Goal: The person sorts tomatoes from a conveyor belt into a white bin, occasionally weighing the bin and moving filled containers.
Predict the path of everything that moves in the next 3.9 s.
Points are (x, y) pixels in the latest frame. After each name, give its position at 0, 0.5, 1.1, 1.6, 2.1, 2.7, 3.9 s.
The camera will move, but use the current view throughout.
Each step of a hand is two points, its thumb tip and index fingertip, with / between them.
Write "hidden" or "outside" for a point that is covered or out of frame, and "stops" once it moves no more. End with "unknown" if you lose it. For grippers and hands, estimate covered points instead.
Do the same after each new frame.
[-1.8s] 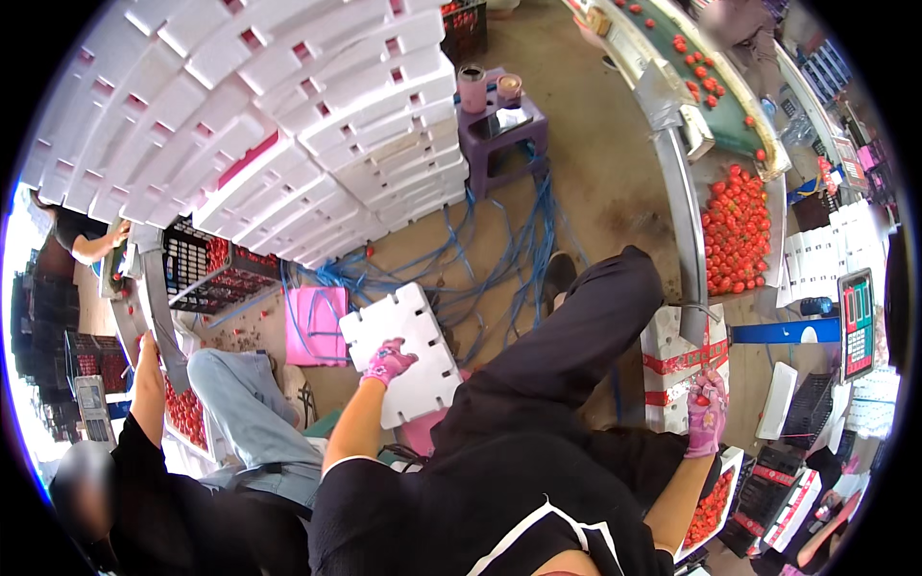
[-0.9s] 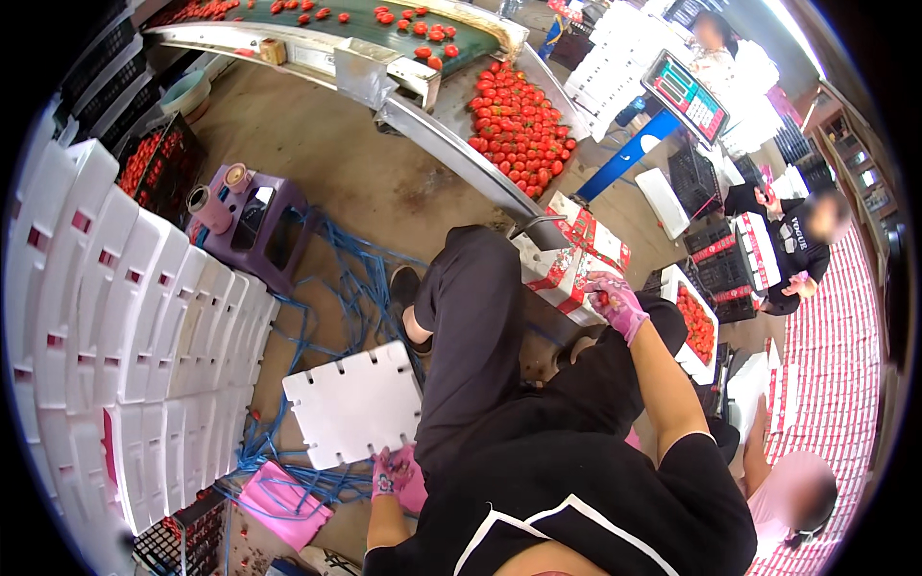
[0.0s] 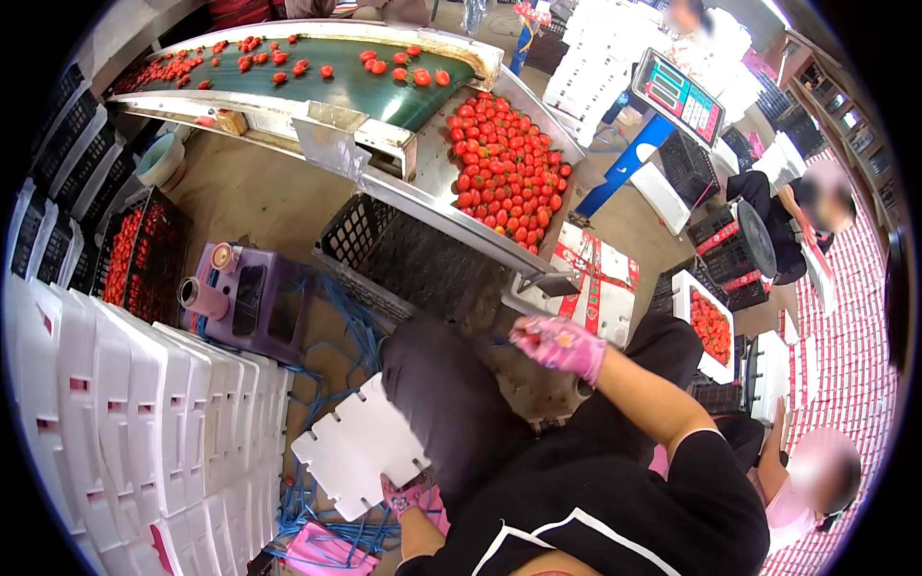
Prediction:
white foam box: (360, 448) (352, 481) (507, 373) (641, 214) (680, 212) (688, 212) (637, 279)
pink liner sheet: (471, 533) (471, 533) (471, 533) (471, 533) (471, 533) (467, 528) (669, 284)
single cherry tomato: (527, 338) (412, 250) (412, 250) (412, 250) (412, 250) (412, 250) hidden
left hand: (389, 470)/(397, 468) (374, 514)/(373, 507) (338, 501)/(261, 471) (441, 416)/(440, 413) (396, 532)/(389, 535) (456, 517)/(449, 513) (655, 349)/(661, 331)
right hand: (532, 330)/(520, 323) (502, 342)/(497, 329) (663, 283)/(620, 292) (697, 278)/(673, 272) (700, 269)/(698, 259) (716, 262)/(705, 258) (664, 338)/(662, 331)

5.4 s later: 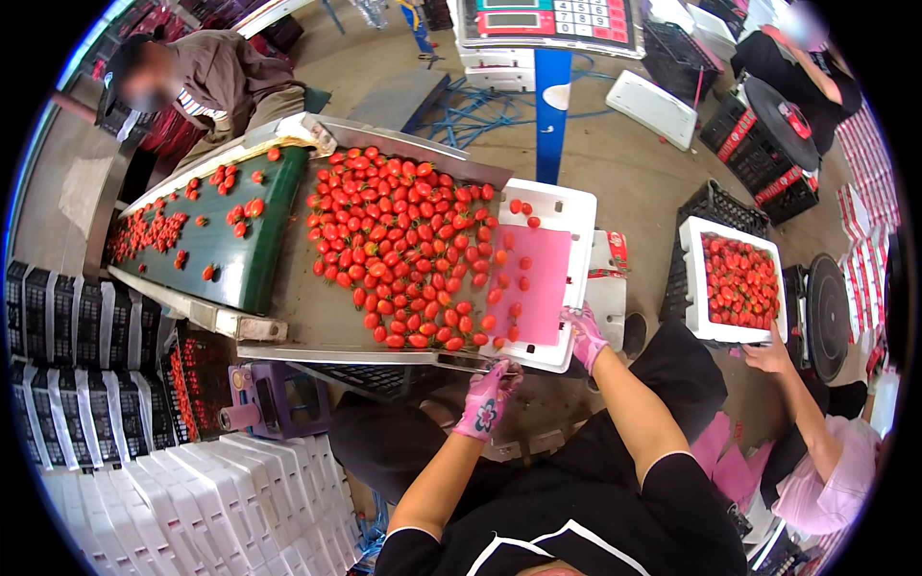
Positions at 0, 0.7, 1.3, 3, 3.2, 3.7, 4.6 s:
white foam box: (536, 274) (543, 278) (542, 273) (561, 270) stops
pink liner sheet: (530, 284) (542, 269) hidden hidden hidden hidden hidden
left hand: (505, 363)/(507, 361) (502, 355)/(506, 356) (506, 349)/(511, 351) (429, 409)/(425, 400) (436, 407)/(434, 400) (436, 421)/(443, 407) (448, 428)/(447, 413)
right hand: (559, 312)/(568, 299) (557, 324)/(568, 308) (559, 323)/(569, 308) (522, 411)/(520, 406) (510, 399)/(510, 395) (514, 400)/(517, 398) (494, 422)/(498, 422)

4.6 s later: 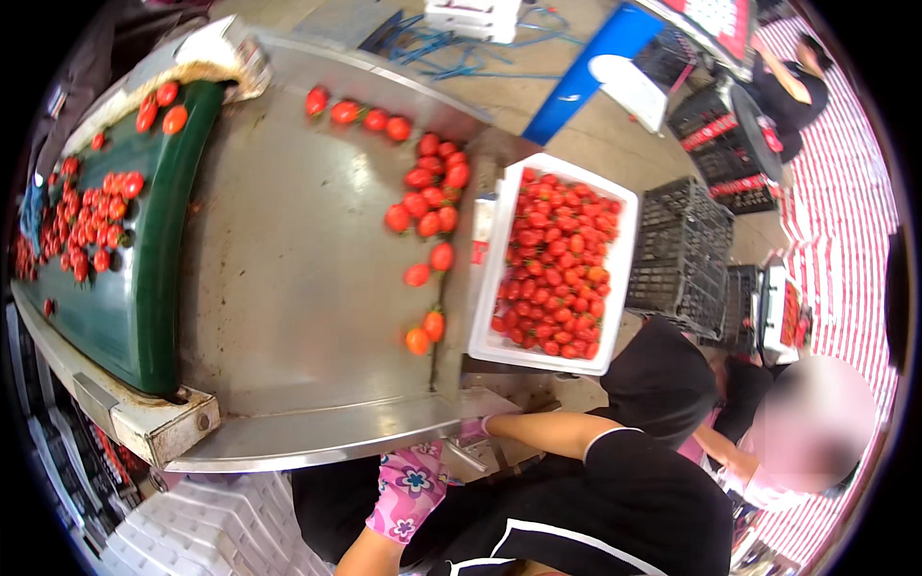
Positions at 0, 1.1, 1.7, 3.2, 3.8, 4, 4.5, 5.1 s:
handful of cherry tomatoes: hidden hidden (391, 195) (365, 163) (355, 212) (462, 205) hidden hidden
left hand: (441, 467)/(434, 448) (478, 443)/(466, 424) (482, 442)/(469, 421) (327, 167)/(368, 147) (332, 181)/(355, 180) (449, 176)/(456, 172) (397, 291)/(382, 259) (388, 269)/(373, 265)
right hand: (459, 425)/(462, 423) (530, 288)/(535, 249) (568, 290)/(570, 261) (350, 168)/(373, 129) (358, 214)/(369, 181) (475, 204)/(476, 177) (548, 239)/(554, 207) (379, 214)/(380, 150)

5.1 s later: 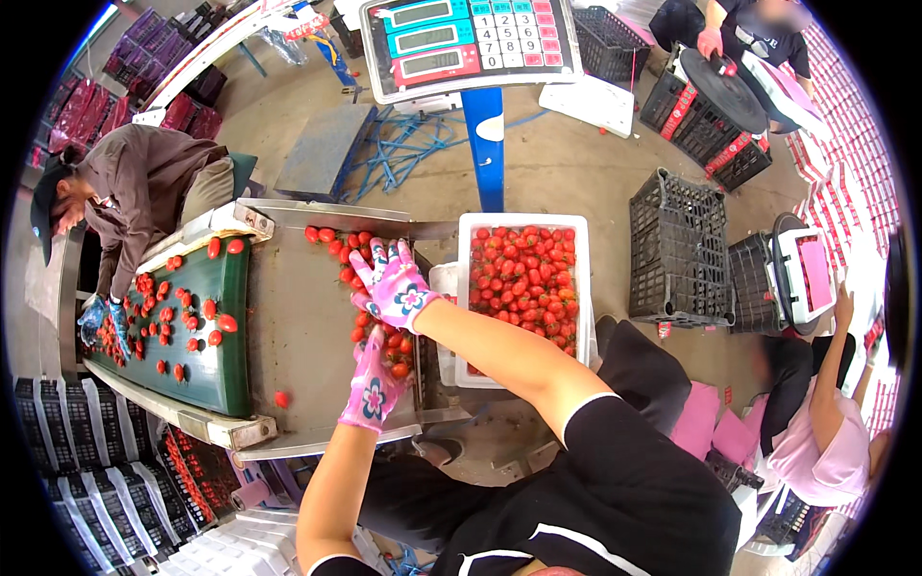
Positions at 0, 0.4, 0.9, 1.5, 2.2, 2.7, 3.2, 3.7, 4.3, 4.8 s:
white foam box: (523, 298) (523, 298) (523, 298) (523, 298) (523, 298) (526, 297) (513, 297) (533, 299) (648, 238) (726, 260)
handful of cherry tomatoes: (377, 324) (343, 265) (336, 320) (373, 296) hidden hidden hidden hidden hidden hidden
left hand: (387, 329)/(383, 328) (329, 259)/(356, 235) (310, 305)/(332, 292) (304, 332)/(300, 326) (347, 358)/(334, 343) (523, 428)/(519, 401) (513, 366)/(511, 366) (524, 370)/(526, 363) (607, 317)/(593, 301) (529, 453)/(522, 440)
right hand: (367, 296)/(358, 253) (342, 264)/(350, 236) (323, 314)/(323, 304) (371, 301)/(368, 286) (520, 315)/(527, 282) (587, 308)/(605, 287) (564, 318)/(575, 303) (583, 317)/(588, 308) (689, 288)/(690, 289) (745, 304)/(742, 300)

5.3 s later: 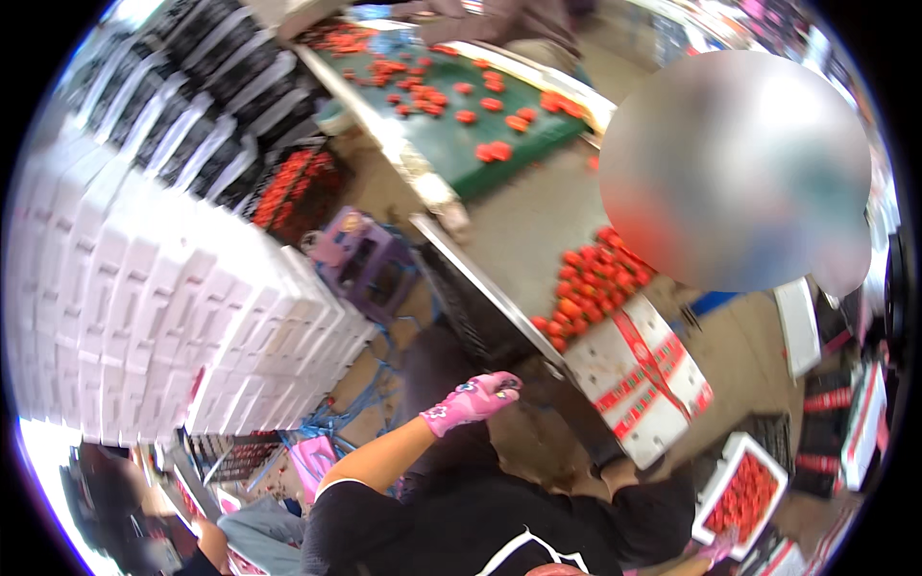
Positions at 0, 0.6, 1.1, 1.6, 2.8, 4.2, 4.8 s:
white foam box with pink liner: hidden hidden hidden (721, 296) (641, 370) stops
right hand: (721, 528)/(732, 520) (701, 385)/(703, 379) (686, 382)/(689, 376) (723, 432)/(745, 404) (635, 402)/(649, 401) (632, 405)/(642, 401) (637, 410)/(647, 405)

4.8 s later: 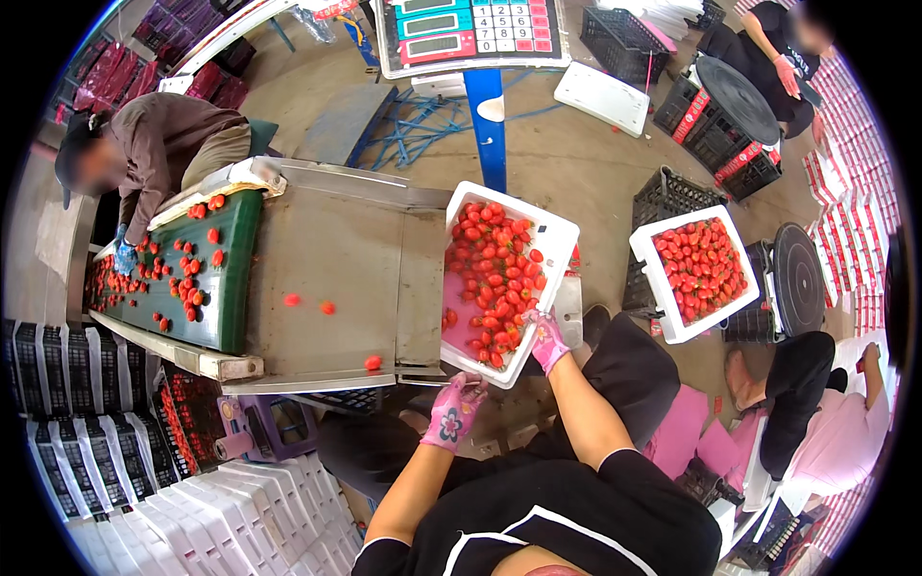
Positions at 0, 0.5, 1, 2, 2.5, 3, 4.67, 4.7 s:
white foam box with pink liner: (501, 281) (493, 287) (535, 260) (512, 272) stops
left hand: (460, 377)/(471, 376) (377, 385)/(379, 399) (387, 386)/(389, 398) (364, 379)/(375, 391) (361, 368)/(379, 382) (344, 372)/(361, 386) (350, 383)/(376, 392) (351, 381)/(378, 391)
right hand: (529, 312)/(534, 299) (538, 312)/(544, 301) (573, 296)/(574, 285) (680, 342)/(681, 329) (604, 435)/(601, 432) (567, 478)/(568, 480) (636, 355)/(629, 353) (627, 351)/(621, 350)

